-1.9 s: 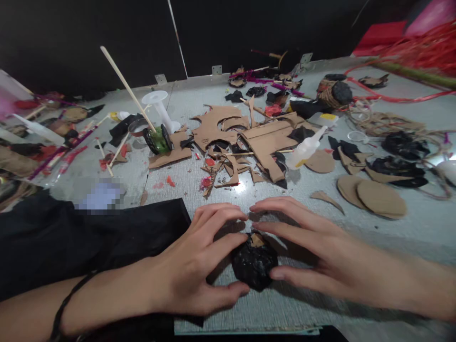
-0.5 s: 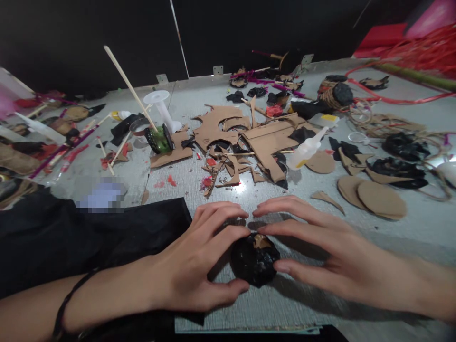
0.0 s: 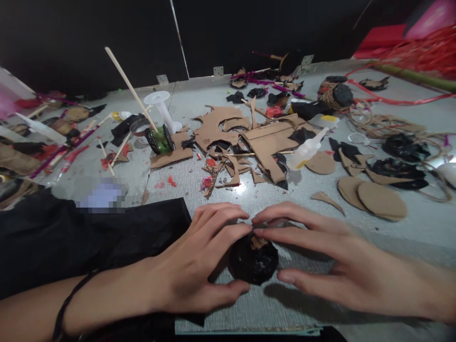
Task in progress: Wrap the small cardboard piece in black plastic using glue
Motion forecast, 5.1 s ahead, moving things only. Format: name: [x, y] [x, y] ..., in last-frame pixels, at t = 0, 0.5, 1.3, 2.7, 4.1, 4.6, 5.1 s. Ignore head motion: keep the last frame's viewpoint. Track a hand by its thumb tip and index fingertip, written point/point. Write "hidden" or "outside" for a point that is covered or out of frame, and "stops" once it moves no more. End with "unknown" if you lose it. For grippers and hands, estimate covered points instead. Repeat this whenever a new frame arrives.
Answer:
left hand: [246, 279]/[259, 233] [246, 278]/[262, 229] [246, 276]/[261, 232] [251, 278]/[251, 226] [260, 300]/[259, 235] [258, 303]/[258, 235] [258, 306]/[255, 237]
right hand: [279, 273]/[255, 239] [278, 272]/[250, 237] [278, 275]/[252, 235] [280, 284]/[250, 226] [281, 282]/[254, 235] [279, 283]/[257, 230] [282, 289]/[260, 236]

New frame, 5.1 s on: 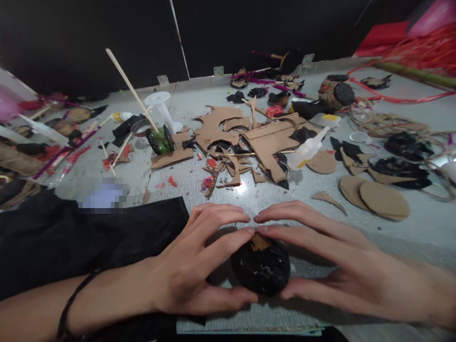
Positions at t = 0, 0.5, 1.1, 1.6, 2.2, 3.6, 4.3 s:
left hand: [259, 305]/[256, 237] [260, 305]/[257, 233] [261, 310]/[255, 239] [258, 301]/[255, 237] [255, 285]/[261, 236] [256, 291]/[266, 240] [255, 292]/[266, 246]
right hand: [283, 288]/[260, 236] [283, 285]/[261, 238] [285, 291]/[262, 238] [281, 289]/[259, 235] [270, 274]/[251, 232] [272, 275]/[253, 241] [277, 274]/[253, 242]

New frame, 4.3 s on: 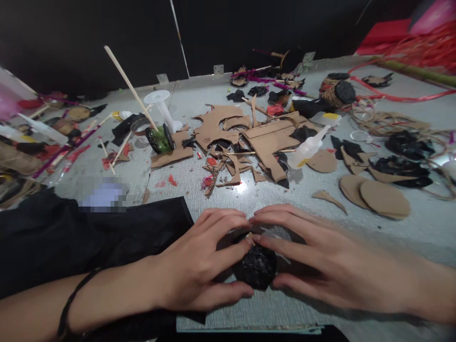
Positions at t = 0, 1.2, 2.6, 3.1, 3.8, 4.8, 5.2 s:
cardboard disc wrapped in black plastic: [254, 263] [253, 256] [253, 259] [253, 259] [254, 258] stops
left hand: [255, 291]/[266, 245] [247, 277]/[256, 231] [245, 277]/[256, 239] [246, 279]/[255, 239] [246, 279]/[257, 237] [247, 274]/[255, 230] [248, 275]/[253, 233]
right hand: [276, 273]/[252, 241] [271, 278]/[250, 227] [273, 281]/[252, 235] [275, 280]/[250, 235] [279, 284]/[250, 231] [279, 284]/[254, 228] [279, 281]/[256, 231]

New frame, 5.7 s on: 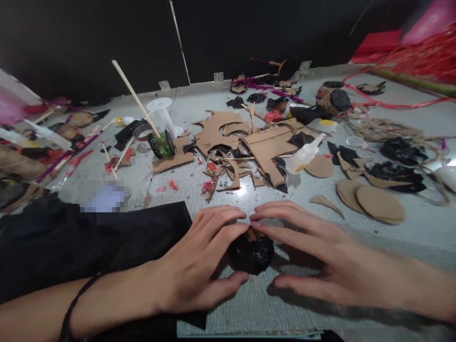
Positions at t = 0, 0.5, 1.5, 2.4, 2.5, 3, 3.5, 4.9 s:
cardboard disc wrapped in black plastic: [251, 250] [251, 250] [251, 251] [251, 251] [251, 252] [250, 249] [250, 247] [252, 239]
left hand: [243, 272]/[251, 231] [244, 272]/[253, 225] [244, 271]/[256, 231] [243, 271]/[254, 229] [244, 270]/[254, 227] [243, 268]/[256, 218] [248, 273]/[254, 219] [238, 258]/[245, 254]
right hand: [275, 278]/[252, 229] [278, 281]/[253, 228] [278, 287]/[249, 232] [278, 303]/[250, 241] [282, 313]/[251, 246] [289, 258]/[286, 263] [284, 270]/[285, 259] [282, 245]/[277, 237]

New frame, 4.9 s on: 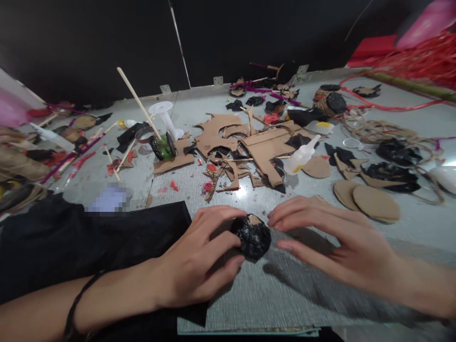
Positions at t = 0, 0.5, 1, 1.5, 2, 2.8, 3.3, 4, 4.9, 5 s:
left hand: [237, 255]/[244, 251] [233, 249]/[242, 251] [241, 258]/[251, 224] [238, 257]/[252, 234] [238, 257]/[250, 235] [238, 258]/[248, 236] [237, 258]/[248, 236] [237, 256]/[248, 238] [237, 256]/[249, 234] [235, 255]/[247, 234]
right hand: [279, 242]/[274, 233] [274, 231]/[267, 223] [267, 264]/[253, 210] [268, 260]/[253, 219] [266, 260]/[257, 224] [267, 267]/[256, 225] stops

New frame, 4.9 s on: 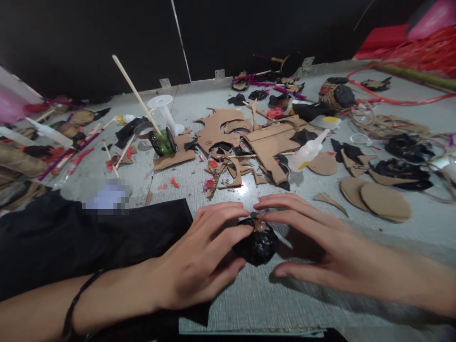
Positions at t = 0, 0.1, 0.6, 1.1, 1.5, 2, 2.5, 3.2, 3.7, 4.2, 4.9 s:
left hand: [240, 256]/[253, 234] [238, 256]/[251, 233] [238, 255]/[249, 246] [238, 256]/[252, 244] [238, 255]/[252, 243] [235, 254]/[252, 243] [239, 257]/[251, 248] [241, 258]/[248, 254] stops
right hand: [274, 271]/[255, 223] [275, 270]/[257, 224] [273, 267]/[255, 223] [273, 259]/[257, 225] [271, 257]/[255, 223] [272, 255]/[254, 224] [276, 259]/[259, 228] [277, 259]/[259, 231] [278, 263]/[260, 237] [283, 265]/[259, 242] [277, 261]/[258, 229]

